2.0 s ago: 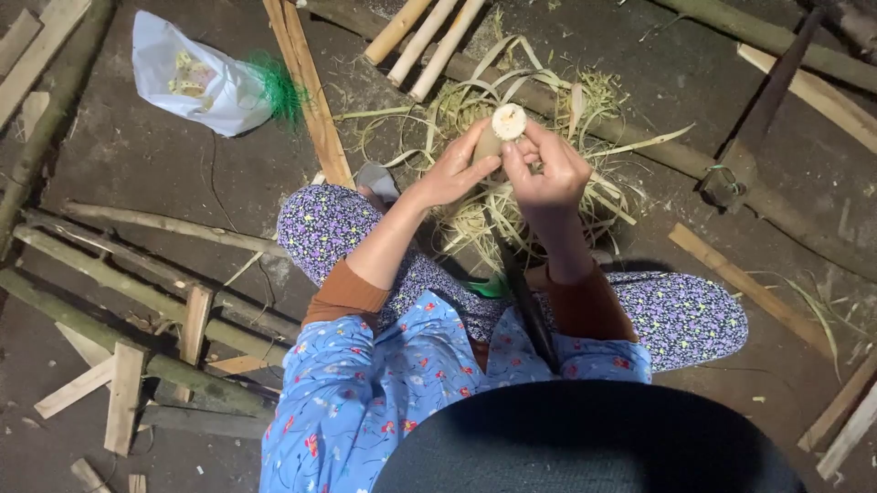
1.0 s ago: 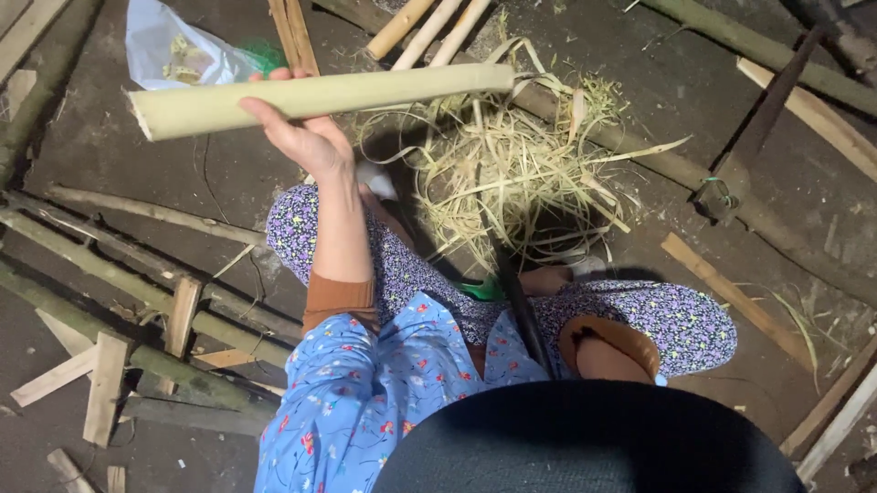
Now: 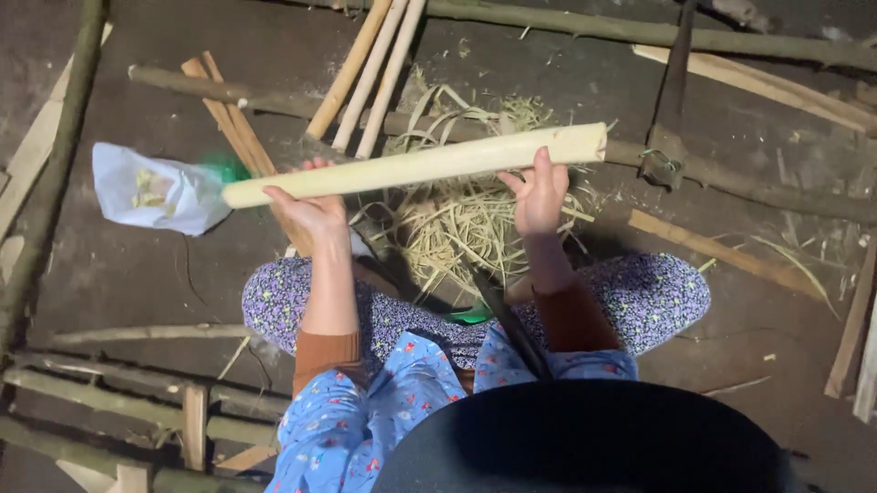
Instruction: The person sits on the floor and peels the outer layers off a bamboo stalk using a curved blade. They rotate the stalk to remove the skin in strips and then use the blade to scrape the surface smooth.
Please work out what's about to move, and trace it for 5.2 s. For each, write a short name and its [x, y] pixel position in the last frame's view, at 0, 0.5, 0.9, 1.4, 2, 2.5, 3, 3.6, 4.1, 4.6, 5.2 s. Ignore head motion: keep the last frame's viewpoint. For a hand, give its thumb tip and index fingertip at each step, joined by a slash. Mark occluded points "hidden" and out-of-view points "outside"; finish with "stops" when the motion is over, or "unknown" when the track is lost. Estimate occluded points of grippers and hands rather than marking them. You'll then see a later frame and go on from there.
thick pale peeled bamboo stalk: [417, 166] [457, 185] [431, 195] [429, 193] [428, 193] [418, 187] [421, 189] [423, 194] [425, 194] [408, 182] [423, 188]
left hand: [263, 186]/[292, 170] [436, 207]/[399, 147] [442, 217]/[430, 176] [443, 215]/[434, 178] [441, 215]/[437, 180] [429, 207]/[424, 175] [429, 211]/[427, 176] [432, 218]/[429, 186] [434, 214]/[429, 184] [426, 203]/[407, 161] [442, 210]/[429, 176]
right hand: [548, 148]/[544, 135] [452, 195]/[456, 199] [428, 200]/[445, 173] [440, 195]/[453, 179] [440, 198]/[457, 185] [491, 187]/[491, 185] [453, 196]/[453, 188] [448, 186]/[453, 192] [474, 191]/[476, 193] [580, 167]/[575, 178] [446, 186]/[445, 174]

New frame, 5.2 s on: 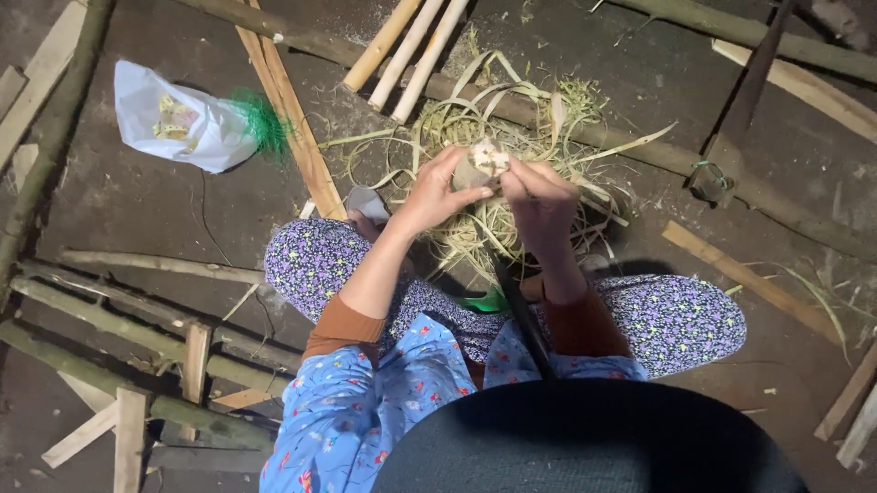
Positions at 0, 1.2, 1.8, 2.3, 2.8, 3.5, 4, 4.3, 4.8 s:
thick pale peeled bamboo stalk: [476, 168] [478, 165] [463, 155] [474, 165] [480, 165] [465, 162] [468, 175] [478, 167] [484, 166]
left hand: [489, 194]/[483, 155] [493, 190]/[483, 152] [480, 181]/[471, 131] [482, 190]/[482, 144] [493, 195]/[486, 159] [473, 187]/[468, 149] [473, 197]/[476, 164] [492, 192]/[479, 155] [496, 188]/[486, 157]
right hand: [503, 171]/[503, 158] [519, 163]/[514, 170] [638, 171]/[635, 175] [505, 169]/[504, 158] [523, 166]/[517, 163] [640, 188]/[631, 207] [495, 184]/[497, 169] [499, 176]/[508, 161] [505, 171]/[508, 164]

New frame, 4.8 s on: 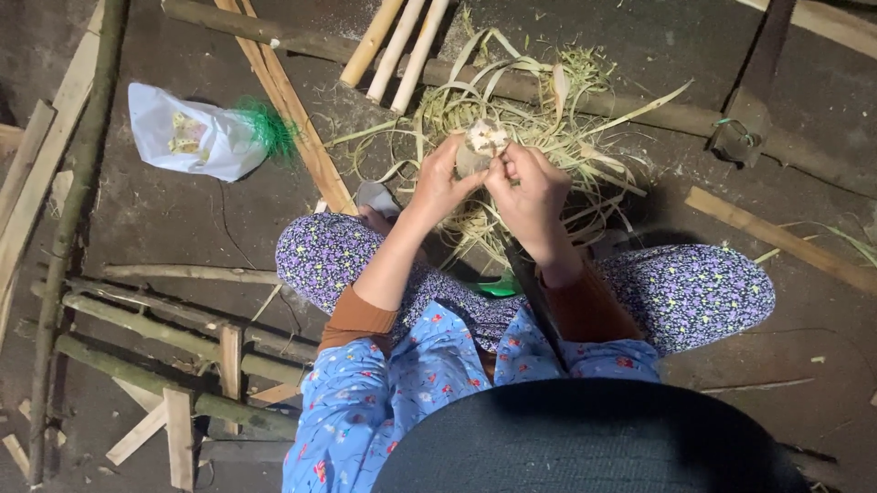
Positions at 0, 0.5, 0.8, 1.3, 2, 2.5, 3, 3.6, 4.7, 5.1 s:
thick pale peeled bamboo stalk: [476, 152] [469, 149] [474, 153] [477, 153] [470, 150] [474, 152] [460, 139] [450, 150] [472, 143] [470, 148]
left hand: [493, 173]/[479, 141] [492, 169]/[475, 137] [494, 174]/[476, 140] [499, 175]/[480, 145] [498, 173]/[477, 134] [494, 166]/[472, 148] [480, 162]/[461, 129] [467, 174]/[459, 133] [476, 166]/[455, 107] [478, 172]/[461, 116]
right hand: [496, 155]/[497, 148] [501, 156]/[498, 151] [495, 160]/[497, 158] [501, 162]/[500, 162] [680, 150]/[673, 149] [471, 179]/[480, 176] [551, 162]/[549, 174] [474, 162]/[474, 165] [487, 155]/[492, 131] [488, 156]/[492, 139]

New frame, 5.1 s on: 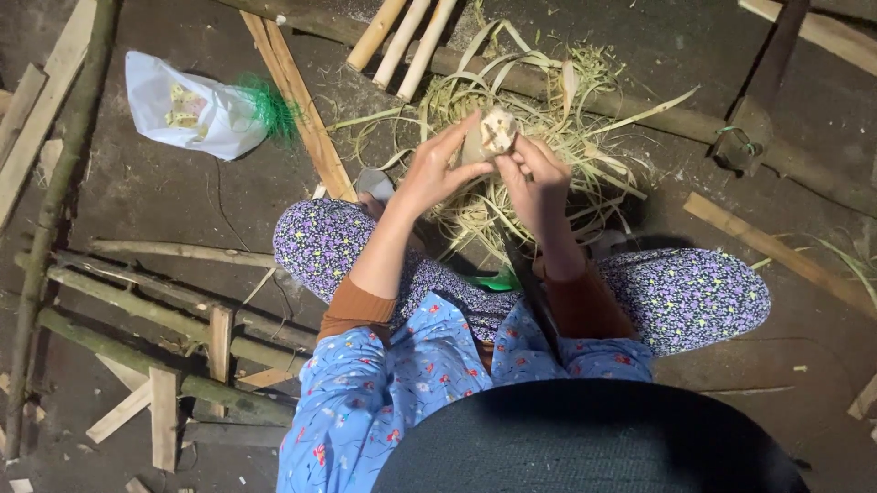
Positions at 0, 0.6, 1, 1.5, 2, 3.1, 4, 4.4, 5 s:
thick pale peeled bamboo stalk: [485, 141] [487, 153] [481, 151] [480, 156] [483, 156] [491, 157] stops
left hand: [490, 165]/[478, 108] [500, 176]/[488, 132] [482, 176]/[477, 133] [490, 177]/[490, 136] [489, 177]/[495, 137] [510, 178]/[491, 134] stops
right hand: [502, 150]/[508, 133] [510, 160]/[514, 145] [509, 159]/[515, 139] [497, 158]/[509, 142] [500, 159]/[508, 128] [520, 166]/[512, 184] [533, 170]/[526, 186] [525, 171]/[528, 159] [520, 167]/[526, 170]

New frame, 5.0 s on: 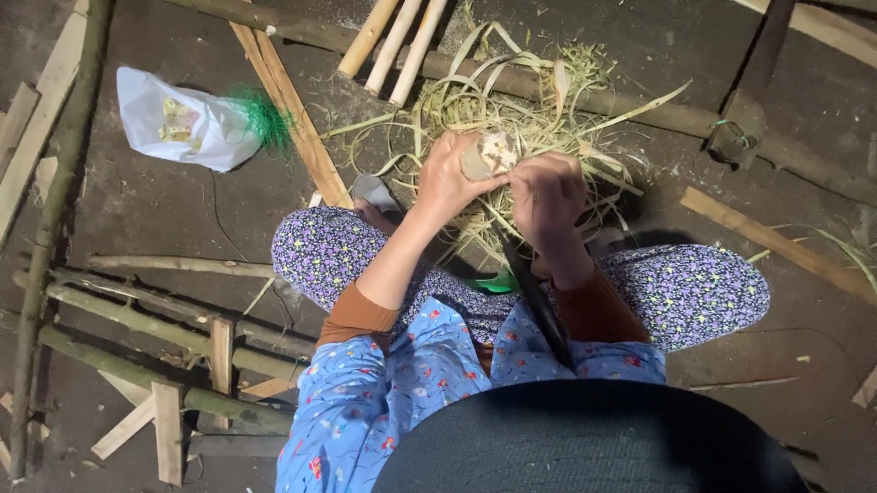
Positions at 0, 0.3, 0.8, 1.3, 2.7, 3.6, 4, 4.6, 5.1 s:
thick pale peeled bamboo stalk: [484, 159] [481, 158] [481, 154] [470, 143] [469, 163] stops
left hand: [504, 180]/[483, 137] [501, 178]/[480, 137] [497, 182]/[469, 143] [490, 168]/[459, 131] [492, 185]/[472, 138] [485, 188]/[486, 151] stops
right hand: [510, 166]/[516, 168] [511, 164]/[515, 174] [584, 162]/[584, 173] [655, 165]/[646, 164] [498, 168]/[505, 148] [512, 162]/[508, 151] [511, 163]/[510, 152] [511, 159]/[511, 162] [512, 155]/[508, 164]

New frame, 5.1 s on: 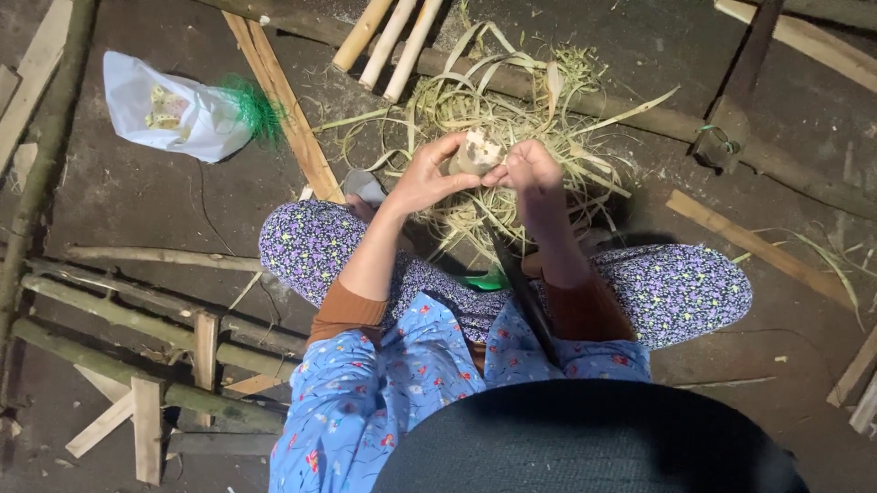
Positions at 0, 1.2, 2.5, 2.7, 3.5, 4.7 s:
thick pale peeled bamboo stalk: [470, 159] [430, 127] [464, 157] [465, 157] [474, 162] [473, 161]
left hand: [481, 182]/[483, 146] [463, 142]/[435, 104] [471, 181]/[478, 141] [472, 180]/[477, 139] [483, 181]/[478, 145] [492, 178]/[478, 142]
right hand: [510, 153]/[505, 161] [572, 173]/[568, 163] [482, 160]/[490, 144] [482, 161]/[493, 144] [496, 164]/[496, 154] [500, 163]/[496, 147]

